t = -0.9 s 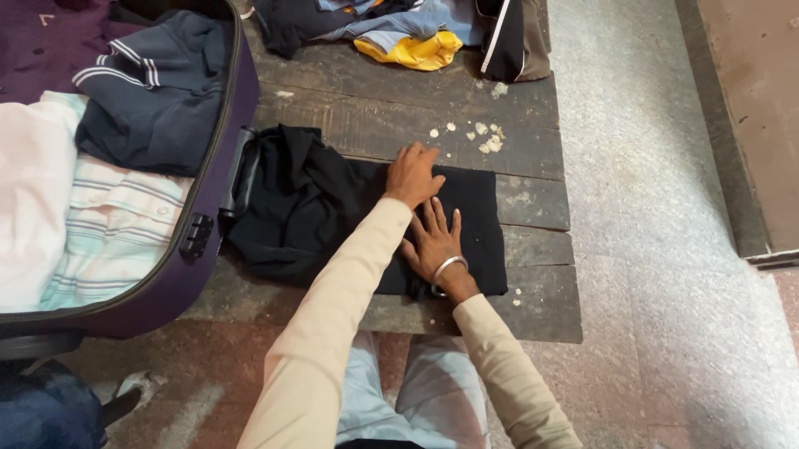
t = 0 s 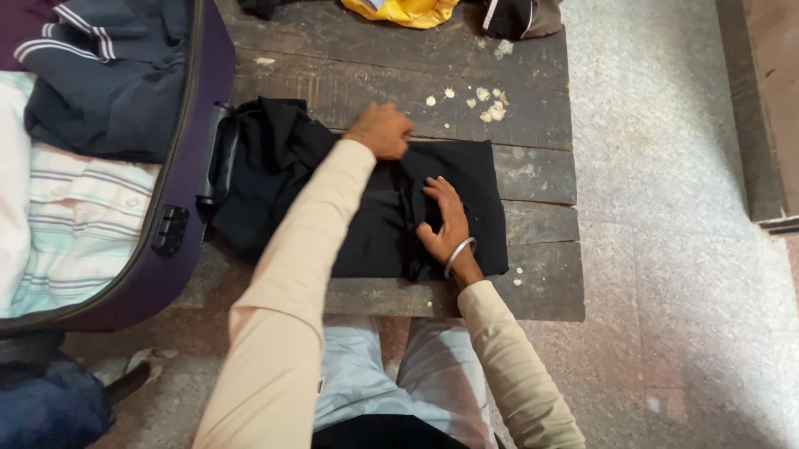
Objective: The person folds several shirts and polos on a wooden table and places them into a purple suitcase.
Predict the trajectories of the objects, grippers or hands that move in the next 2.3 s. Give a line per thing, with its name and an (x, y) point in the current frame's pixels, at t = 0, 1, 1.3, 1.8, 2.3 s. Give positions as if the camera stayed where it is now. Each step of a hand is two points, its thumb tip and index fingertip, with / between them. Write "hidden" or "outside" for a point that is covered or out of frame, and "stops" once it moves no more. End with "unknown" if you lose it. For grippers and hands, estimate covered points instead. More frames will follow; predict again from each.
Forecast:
black shirt: (368, 206) (358, 210) (374, 211) (426, 205) (414, 199)
left hand: (398, 143)/(402, 138) (397, 209)/(390, 180) (423, 251)/(406, 219) (561, 254)/(549, 215) (474, 178)/(489, 159)
right hand: (426, 224)/(427, 190) (486, 192)/(504, 176) (502, 196)/(515, 189) (567, 232)/(576, 225) (523, 171)/(526, 149)

